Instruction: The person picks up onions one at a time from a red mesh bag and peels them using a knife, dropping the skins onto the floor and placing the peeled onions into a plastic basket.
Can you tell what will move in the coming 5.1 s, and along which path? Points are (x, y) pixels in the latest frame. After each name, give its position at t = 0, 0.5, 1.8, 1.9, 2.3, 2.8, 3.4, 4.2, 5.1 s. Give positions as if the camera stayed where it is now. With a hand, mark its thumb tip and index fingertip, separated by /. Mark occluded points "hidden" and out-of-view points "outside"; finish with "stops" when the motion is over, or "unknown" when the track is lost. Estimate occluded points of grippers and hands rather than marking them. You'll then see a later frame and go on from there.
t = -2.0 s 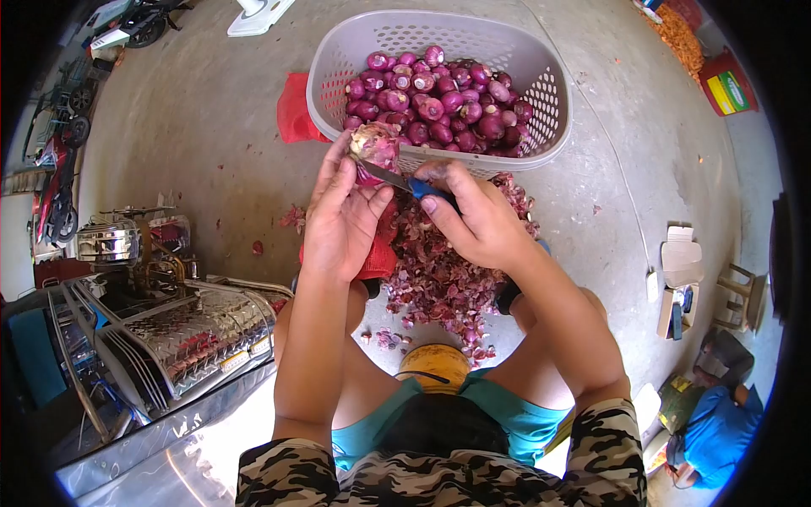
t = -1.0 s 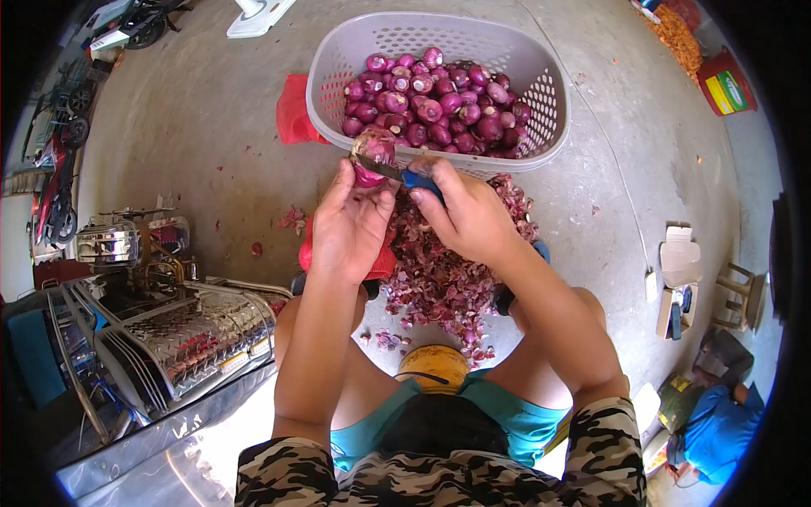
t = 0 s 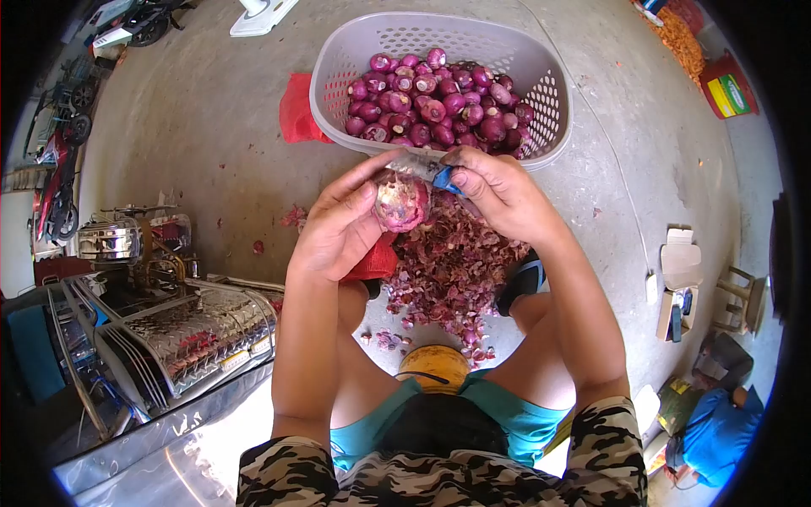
small red onion: (400, 200) (390, 210) (367, 151) (372, 152) (368, 152) (377, 160) (375, 162) (376, 164) (365, 163)
blue-handled knife: (436, 175) (429, 188) (413, 170) (414, 172) (405, 179) (405, 175) (412, 178) (409, 182) (400, 191)
left hand: (369, 183)/(398, 153) (364, 188)/(395, 165) (383, 164)/(353, 129) (387, 166)/(355, 132) (385, 164)/(356, 135) (391, 175)/(365, 142) (388, 177)/(362, 141) (389, 177)/(361, 140) (374, 173)/(353, 140)
right hand: (451, 179)/(449, 176) (438, 193)/(449, 188) (420, 202)/(427, 169) (419, 201)/(425, 168) (417, 206)/(420, 175) (419, 202)/(425, 186) (418, 204)/(431, 180) (415, 211)/(427, 185) (410, 218)/(416, 198)

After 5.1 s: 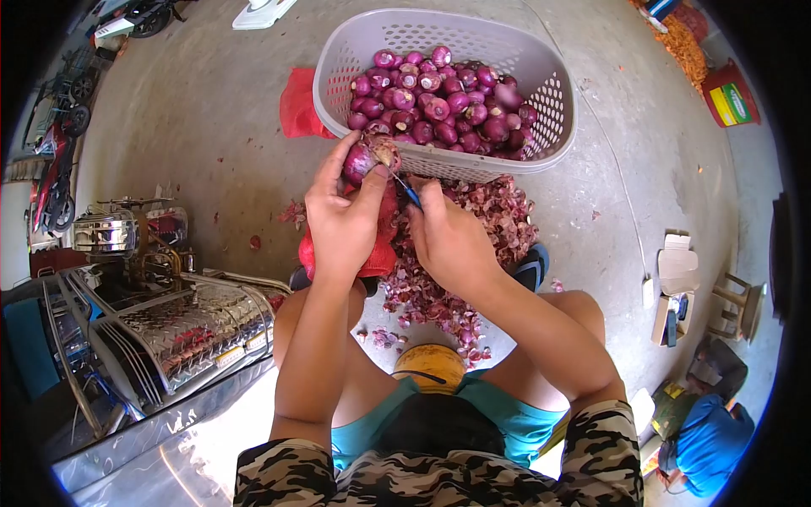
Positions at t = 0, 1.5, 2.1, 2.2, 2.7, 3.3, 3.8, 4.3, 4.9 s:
small red onion: (371, 158) (390, 177) (380, 171) (380, 174) (382, 152) (382, 93) stops
blue-handled knife: (405, 189) (414, 196) (414, 201) (420, 193) (459, 156) (437, 181) (432, 190) stops
left hand: (379, 169)/(359, 135) (398, 188)/(382, 150) (391, 179)/(373, 156) (393, 179)/(377, 154) (388, 154)/(380, 137) (295, 173)/(307, 164) (363, 248)/(363, 240) (371, 236)/(369, 230) (375, 234)/(373, 228)
right hand: (414, 216)/(421, 196) (418, 221)/(428, 207) (417, 225)/(432, 209) (423, 219)/(439, 204) (459, 177)/(476, 162) (443, 203)/(457, 178) (438, 211)/(450, 186) stops

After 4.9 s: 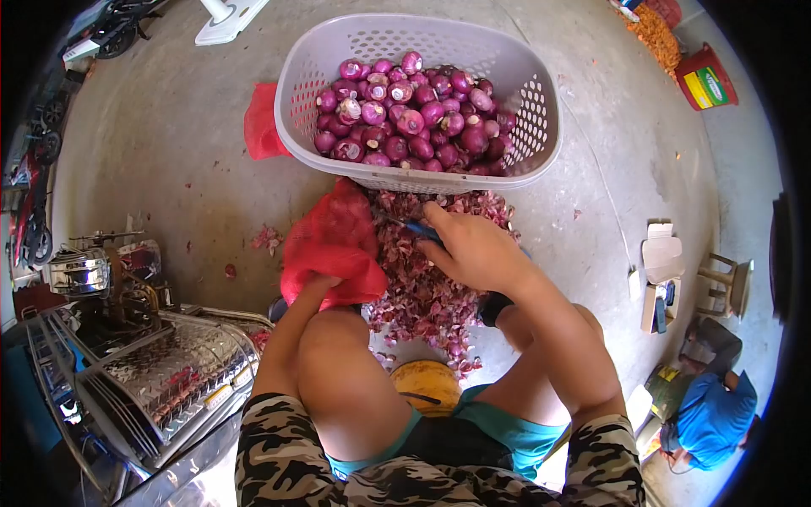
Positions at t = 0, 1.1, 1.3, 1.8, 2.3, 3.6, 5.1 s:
large red onion: hidden (296, 302) (266, 280) (416, 208) (416, 210) (398, 214) (381, 167)
blue-handled knife: (413, 226) (449, 197) (452, 184) (473, 182) (459, 190) (422, 205) (463, 201)
left hand: (353, 257)/(350, 250) (300, 294)/(305, 289) (249, 280)/(270, 252) (403, 160)/(416, 155) (374, 144)/(416, 156) (379, 166)/(401, 175) (359, 159)/(372, 120)
right hand: (427, 247)/(435, 220) (460, 219)/(466, 190) (470, 209)/(475, 177) (447, 224)/(456, 163) (440, 223)/(456, 201) (409, 214)/(435, 214) (481, 205)/(482, 208)

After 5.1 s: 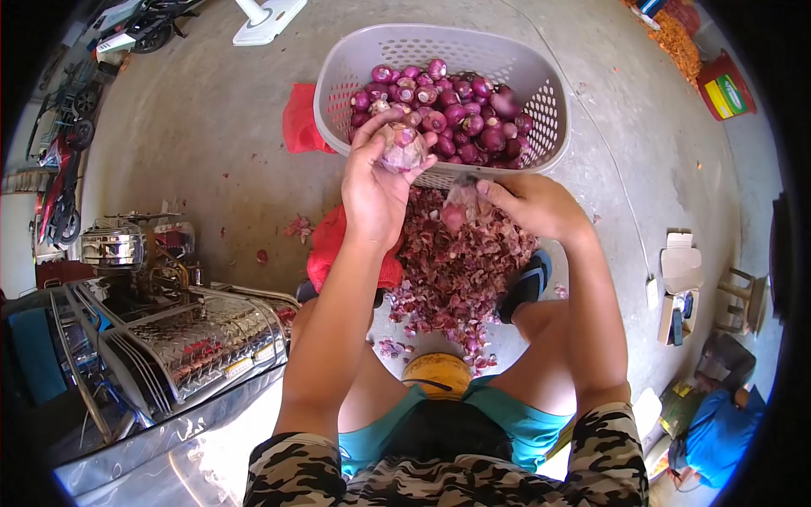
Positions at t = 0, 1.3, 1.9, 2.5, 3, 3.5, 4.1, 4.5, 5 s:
large red onion: (400, 147) (423, 153) (452, 163) (431, 164) (420, 168) (415, 158) (415, 155) (420, 155) (428, 157)
blue-handled knife: (471, 183) (490, 155) (509, 152) (485, 165) (518, 143) (483, 159) (459, 167) (456, 163) (483, 159)
left hand: (384, 139)/(395, 111) (420, 140)/(416, 124) (423, 147)/(445, 134) (388, 136)/(426, 131) (388, 142)/(419, 135) (403, 146)/(402, 132) (403, 147)/(401, 124) (398, 141)/(415, 133) (432, 154)/(420, 130)
right hand: (485, 184)/(490, 192) (466, 170)/(483, 148) (483, 157)/(484, 153) (460, 177)/(469, 169) (494, 152)/(501, 150) (484, 173)/(494, 158) (465, 186)/(470, 167) (464, 178)/(471, 163) (479, 157)/(475, 157)

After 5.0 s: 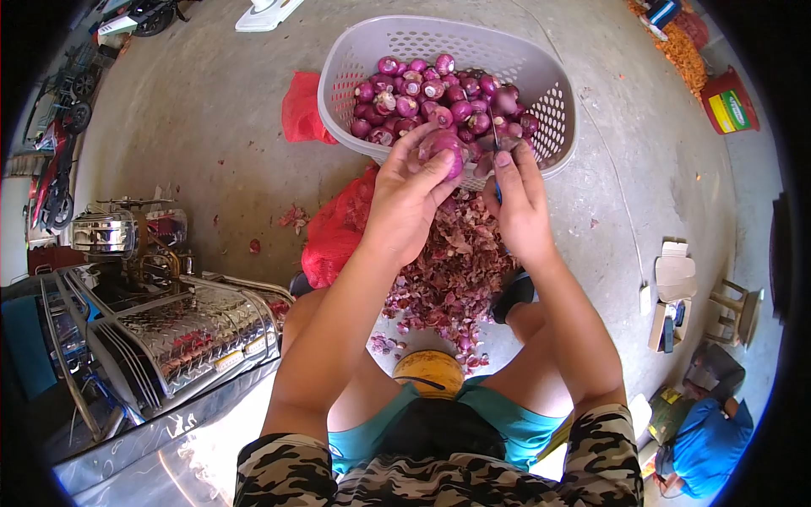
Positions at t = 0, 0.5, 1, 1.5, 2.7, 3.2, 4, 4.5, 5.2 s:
large red onion: (441, 153) (430, 143) (424, 144) (419, 161) (402, 156) (441, 163) (410, 146) (440, 160) (447, 164)
blue-handled knife: (497, 158) (460, 169) (459, 164) (444, 166) (442, 203) (499, 160) (482, 163) (494, 156) (473, 175)
left hand: (447, 150)/(433, 125) (451, 157)/(416, 121) (452, 160)/(411, 119) (448, 174)/(405, 138) (394, 148)/(394, 131) (422, 152)/(425, 136) (389, 134)/(402, 121) (418, 149)/(430, 132) (426, 153)/(437, 134)
right hand: (494, 157)/(487, 156) (466, 181)/(476, 163) (460, 178)/(465, 168) (453, 186)/(454, 182) (437, 190)/(434, 197) (467, 165)/(470, 162) (469, 178)/(482, 159) (477, 167)/(475, 156) (461, 182)/(475, 180)

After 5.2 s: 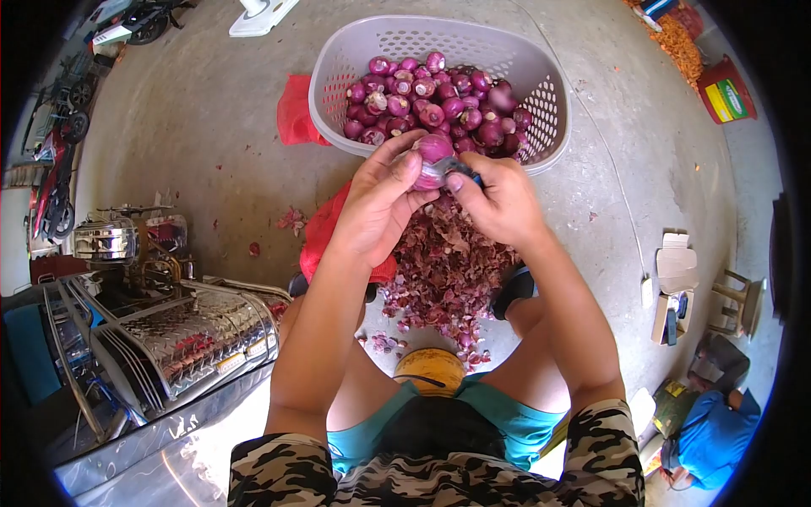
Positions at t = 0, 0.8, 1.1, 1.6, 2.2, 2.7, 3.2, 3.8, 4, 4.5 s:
large red onion: (431, 161) (426, 151) (415, 151) (435, 165) (432, 163) (416, 149) (431, 154) (411, 140) (420, 143) (436, 161)
blue-handled knife: (459, 171) (463, 176) (476, 179) (481, 159) (487, 166) (468, 172) (473, 148) (454, 182) (485, 145) (468, 148)
left hand: (409, 151)/(422, 131) (435, 174)/(416, 124) (422, 170)/(410, 120) (437, 189)/(430, 125) (430, 188)/(424, 126) (429, 165)/(406, 122) (448, 182)/(422, 124) (431, 169)/(397, 111) (443, 177)/(404, 112) (452, 194)/(430, 126)
right hand: (446, 178)/(461, 176) (446, 187)/(466, 185) (452, 196)/(470, 179) (460, 171)/(459, 160) (464, 184)/(475, 162) (452, 181)/(470, 178) (457, 157)/(461, 158) (437, 192)/(449, 187) (464, 155)/(470, 147) (461, 161)/(460, 166)

